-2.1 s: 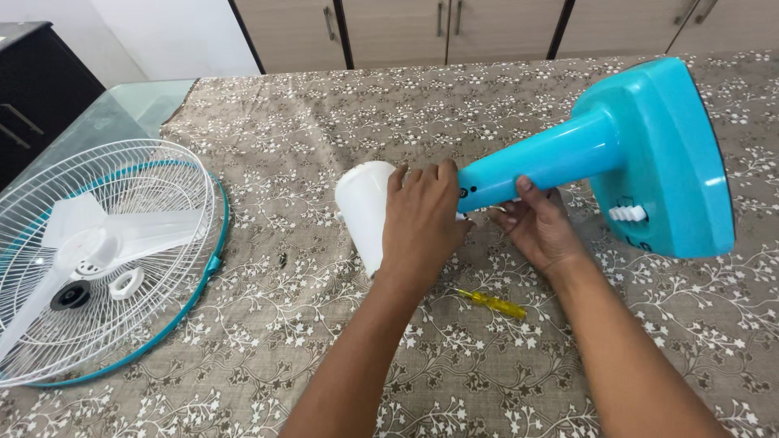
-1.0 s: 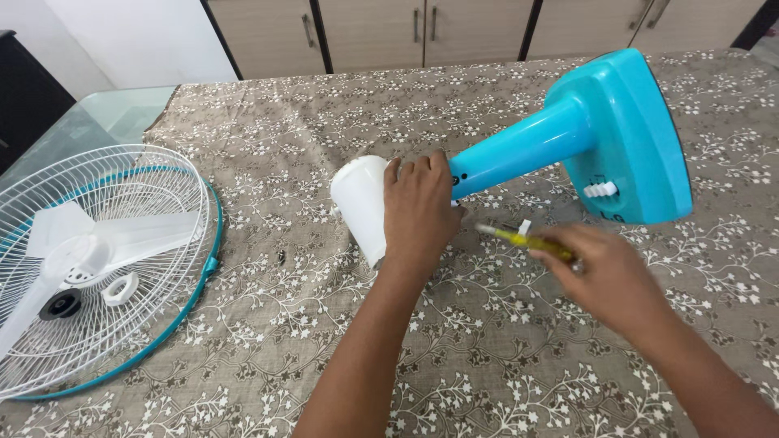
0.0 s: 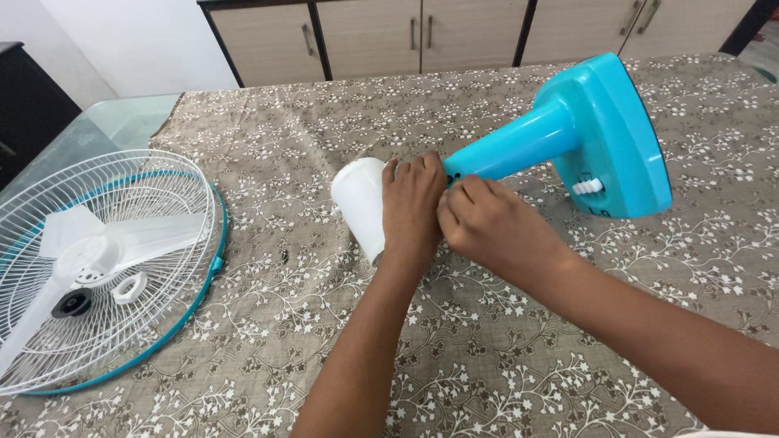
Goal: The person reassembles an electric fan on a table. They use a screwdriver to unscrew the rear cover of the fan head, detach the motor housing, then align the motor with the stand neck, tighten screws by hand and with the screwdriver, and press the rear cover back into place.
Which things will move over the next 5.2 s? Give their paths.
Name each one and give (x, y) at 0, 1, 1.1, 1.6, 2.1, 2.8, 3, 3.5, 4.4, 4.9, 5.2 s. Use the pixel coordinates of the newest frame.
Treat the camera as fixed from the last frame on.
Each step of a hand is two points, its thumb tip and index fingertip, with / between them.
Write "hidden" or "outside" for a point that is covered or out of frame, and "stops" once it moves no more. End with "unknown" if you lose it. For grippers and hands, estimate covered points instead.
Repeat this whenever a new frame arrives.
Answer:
turquoise fan stand with white motor head: (523, 142) (529, 142) (528, 140) (525, 141) (528, 128) (516, 129) (508, 132) stops
yellow screwdriver: (490, 205) (505, 265) stops
white wing-knob screw: (516, 224) (516, 224) (516, 224) (506, 197) (467, 159) (446, 157) stops
left hand: (434, 192)/(429, 169) (452, 208)/(440, 170) (452, 207)/(439, 170) (452, 207)/(435, 169) (453, 206)/(435, 170) (447, 201)/(428, 179) (440, 166)/(429, 152) (436, 165)/(443, 147) (437, 175)/(447, 152) (437, 169)/(442, 149) (428, 172)/(441, 165)
right hand: (468, 218)/(460, 204) (537, 253)/(535, 254) (538, 232)/(523, 215) (522, 204)/(501, 188) (476, 158)/(462, 153) (454, 163)/(453, 148) (454, 166)/(455, 154) (458, 172)/(453, 157) (473, 179)/(459, 151) (466, 187)/(452, 157) (468, 187)/(456, 145)

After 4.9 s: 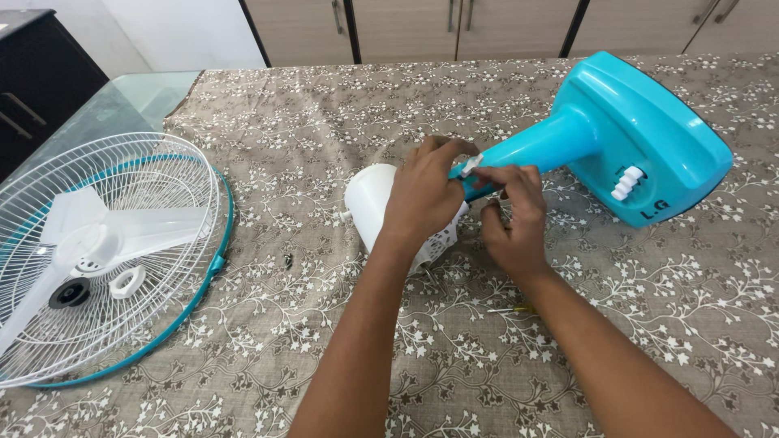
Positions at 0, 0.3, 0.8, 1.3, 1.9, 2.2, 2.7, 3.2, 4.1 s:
left hand: (460, 180)/(468, 156) (449, 181)/(466, 175) (447, 182)/(461, 175) (453, 184)/(468, 148) (443, 177)/(453, 148) (441, 176)/(453, 147) (442, 174)/(451, 145) (446, 173)/(455, 159) (462, 165)/(476, 161)
right hand: (493, 204)/(478, 169) (495, 204)/(485, 156) (496, 206)/(487, 157) (489, 209)/(477, 166) (491, 210)/(483, 166) (491, 209)/(480, 159) (493, 210)/(484, 155) (494, 208)/(485, 153) (492, 188)/(489, 155)

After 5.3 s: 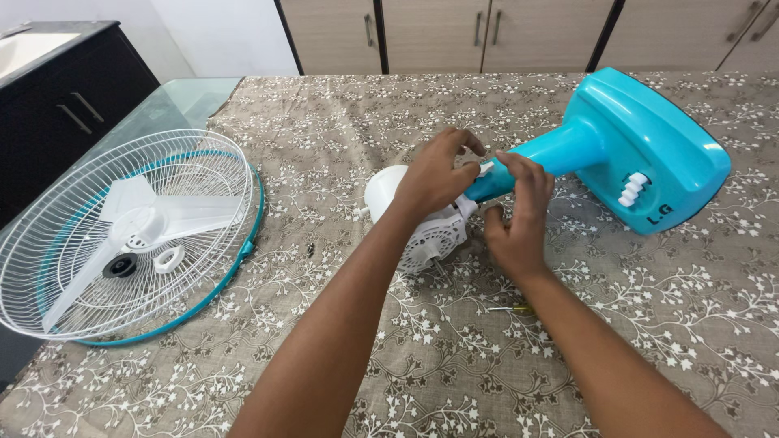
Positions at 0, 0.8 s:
left hand: (470, 167)/(475, 153) (471, 174)/(476, 176)

